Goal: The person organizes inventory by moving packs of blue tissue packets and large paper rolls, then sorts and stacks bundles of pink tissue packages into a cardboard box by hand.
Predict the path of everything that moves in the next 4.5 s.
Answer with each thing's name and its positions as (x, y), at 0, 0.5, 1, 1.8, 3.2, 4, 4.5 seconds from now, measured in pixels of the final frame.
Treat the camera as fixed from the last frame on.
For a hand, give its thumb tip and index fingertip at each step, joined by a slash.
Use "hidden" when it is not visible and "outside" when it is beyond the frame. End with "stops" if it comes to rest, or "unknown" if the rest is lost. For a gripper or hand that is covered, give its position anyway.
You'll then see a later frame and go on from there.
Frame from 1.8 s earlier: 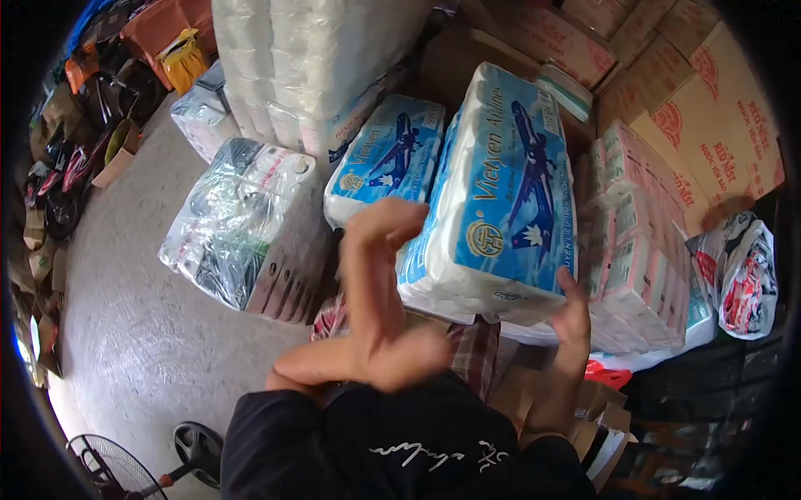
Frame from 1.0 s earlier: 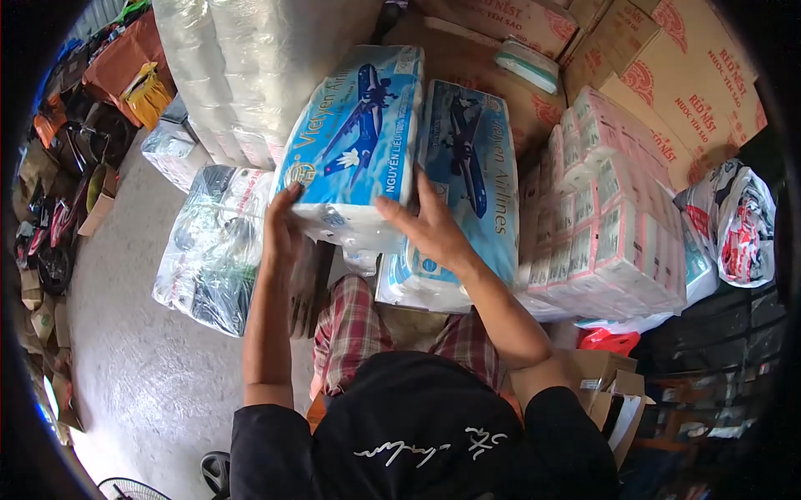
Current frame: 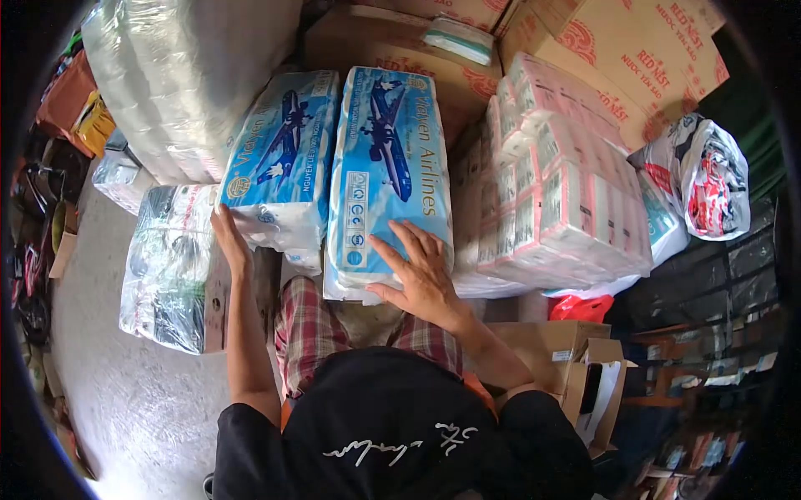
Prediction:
pink and white tissue bundle: (591, 200) (591, 200) (586, 202) (591, 215) (142, 268) (174, 209) (174, 209)
left hand: (221, 209)/(223, 204) (299, 207)/(273, 179) (508, 239)/(490, 209) (565, 243)/(547, 183) (139, 326)/(135, 307) (228, 214)/(229, 217) (216, 256)/(191, 256)
right hand: (375, 286)/(379, 239) (631, 255)/(646, 246) (653, 257)/(652, 255) (642, 290)/(635, 264) (358, 244)/(358, 208) (365, 230)/(368, 212) (378, 232)/(380, 214)

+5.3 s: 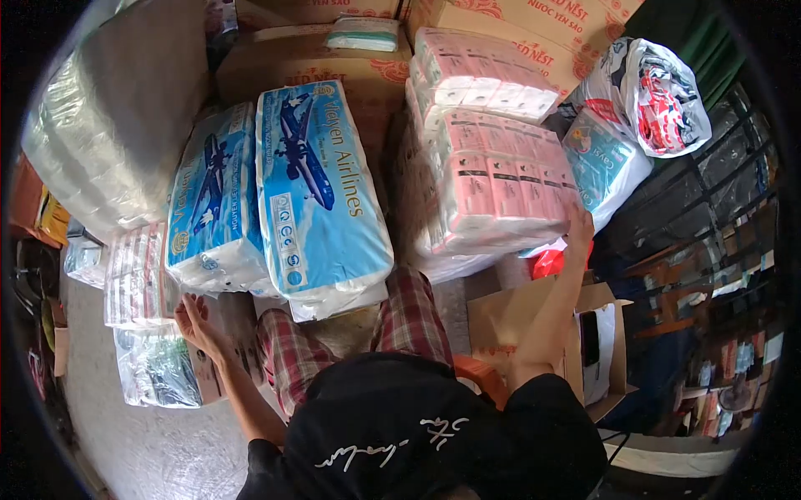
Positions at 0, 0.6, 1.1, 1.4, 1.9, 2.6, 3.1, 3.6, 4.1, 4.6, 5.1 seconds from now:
pink tissue bundle: (507, 181) (489, 183) (437, 145) (237, 177) (143, 367) (158, 365) stops
pink tissue bundle: (486, 72) (486, 72) (486, 72) (486, 72) (486, 72) (486, 72) (486, 72) (486, 72) (487, 68) (485, 70) (481, 131)
left hand: (185, 298)/(189, 295) (289, 290)/(285, 284) (379, 328)/(355, 247) (178, 330)/(189, 278) (136, 427)/(132, 414) (147, 407)/(150, 427) (158, 361)/(139, 372) (157, 361)/(139, 372) (155, 359)/(139, 371) (155, 360)/(139, 371) (199, 318)/(184, 309)
right hand: (573, 204)/(573, 204) (562, 226)/(551, 223) (526, 250)/(545, 210) (313, 334)/(318, 257) (279, 261)/(268, 225) (279, 260)/(272, 234) (488, 124)/(481, 124) (508, 82)/(499, 88) (493, 63)/(470, 75) (484, 69)/(468, 58) (488, 195)/(514, 174)

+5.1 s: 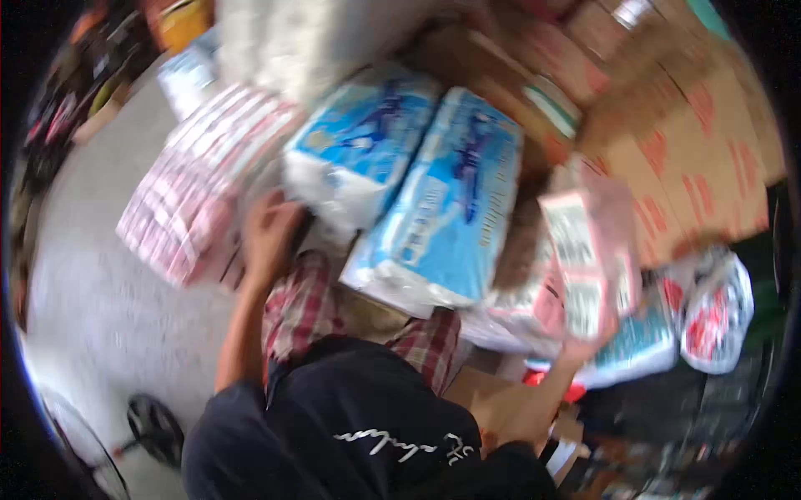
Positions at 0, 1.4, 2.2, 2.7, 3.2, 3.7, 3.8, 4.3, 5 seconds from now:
pink tissue bundle: (591, 250) (202, 123) (227, 115) (236, 115) stops
pink tissue bundle: (532, 294) (532, 294) (532, 294) (532, 294) (532, 294) (557, 294) (556, 294) (549, 296) (555, 224)
left hand: (288, 214)/(278, 195) (148, 165)/(159, 151) (204, 125)/(186, 145) (261, 162)/(271, 149) (508, 497)/(518, 484) (526, 486)/(528, 477) (518, 482)/(520, 473) (485, 496)/(501, 493) (450, 342)/(455, 282)
right hand: (575, 302)/(604, 300) (431, 242)/(438, 218) (432, 237)/(436, 220) (478, 238)/(477, 227) (581, 337)/(587, 335) (587, 357)/(572, 357) (582, 360)/(566, 356) (576, 354)/(561, 349) (578, 348)/(581, 328)

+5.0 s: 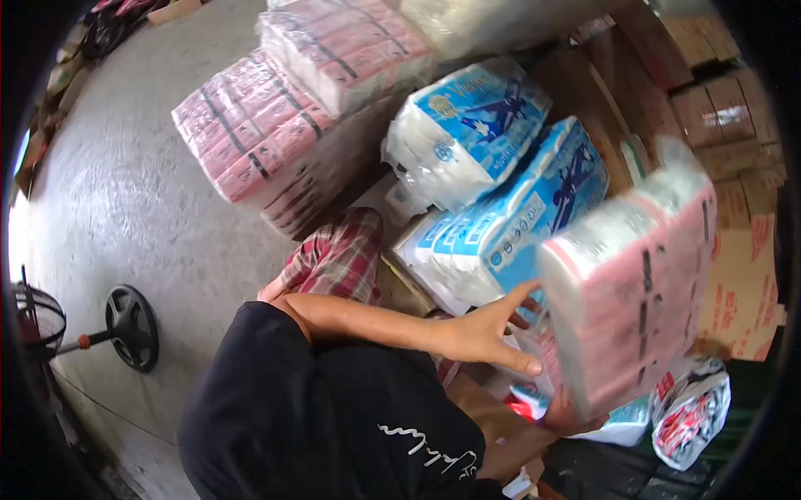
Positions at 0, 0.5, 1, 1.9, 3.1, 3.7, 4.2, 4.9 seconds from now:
pink tissue bundle: (632, 287) (291, 102) (254, 110) (237, 109) stops
pink tissue bundle: (633, 284) (633, 284) (633, 284) (633, 284) (638, 282) (620, 291) (490, 190) (349, 5)
left hand: (534, 363)/(542, 306) (165, 158)/(192, 113) (176, 99)/(198, 94) (234, 117)/(204, 94) (229, 122)/(214, 96) (499, 198)/(496, 141) (418, 199)/(419, 122) outside
right hand: (596, 399)/(601, 382) (406, 283)/(442, 208) (471, 251)/(486, 217) (637, 302)/(612, 301) (650, 290)/(644, 274) (629, 353)/(631, 327) (596, 273)/(565, 238) (534, 223)/(545, 207)

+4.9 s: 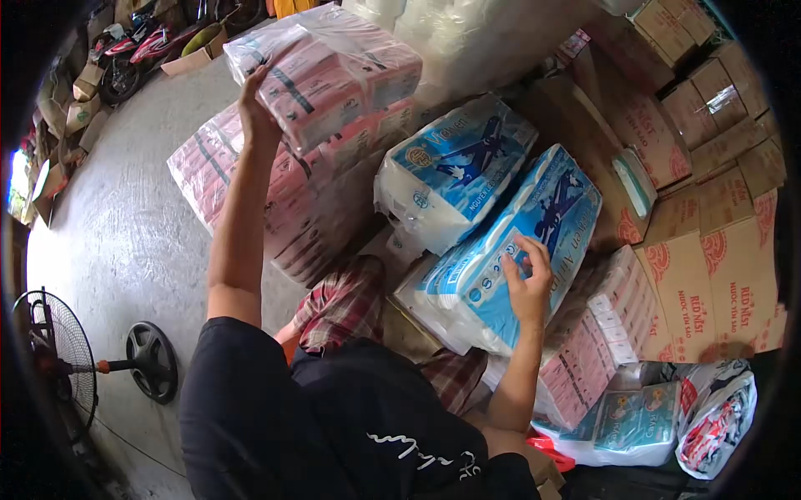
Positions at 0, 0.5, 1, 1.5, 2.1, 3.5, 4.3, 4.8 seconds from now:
pink tissue bundle: (325, 72) (339, 79) stops
pink tissue bundle: (576, 369) (576, 369) (576, 369) (576, 369) (583, 370) (300, 226) (240, 151) (224, 150)
left hand: (262, 71)/(272, 61) (305, 63)/(270, 82) (295, 87)/(297, 78) (280, 149)/(281, 142) (355, 187)/(355, 182) (215, 257)/(237, 235) (180, 172)/(185, 164) (187, 196)/(203, 180)
right hand: (509, 257)/(519, 240) (509, 257)/(517, 241) (555, 281)/(556, 266) (569, 430)/(561, 429) (563, 385)/(547, 375) (432, 319)/(440, 234) (500, 271)/(507, 248) (617, 330)/(608, 320)

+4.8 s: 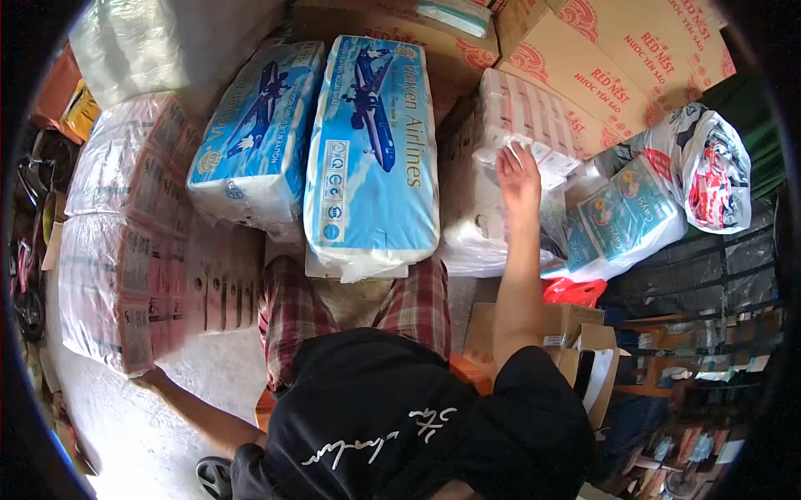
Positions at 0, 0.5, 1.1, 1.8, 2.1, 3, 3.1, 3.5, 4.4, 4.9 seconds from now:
pink and white tissue bundle: (528, 125) (528, 125) (528, 123) (526, 124) (477, 100) (71, 172) (74, 158) (103, 132) (112, 127) (112, 128)
left hand: (118, 348)/(115, 327) (88, 385)/(82, 387) (114, 259)/(103, 254) (213, 225)/(212, 210) (228, 259)/(235, 195) (57, 257)/(57, 241) (60, 223)/(61, 211) (85, 158)/(87, 155) (126, 163)/(75, 188) (126, 164)/(74, 189)
right hand: (525, 150)/(510, 147) (534, 136)/(509, 151) (533, 116)/(512, 116) (552, 160)/(535, 151) (537, 178)/(514, 158) (353, 197)/(347, 165) (354, 196)/(349, 167) (367, 189)/(362, 168) (525, 159)/(503, 168) (534, 152)/(514, 156)

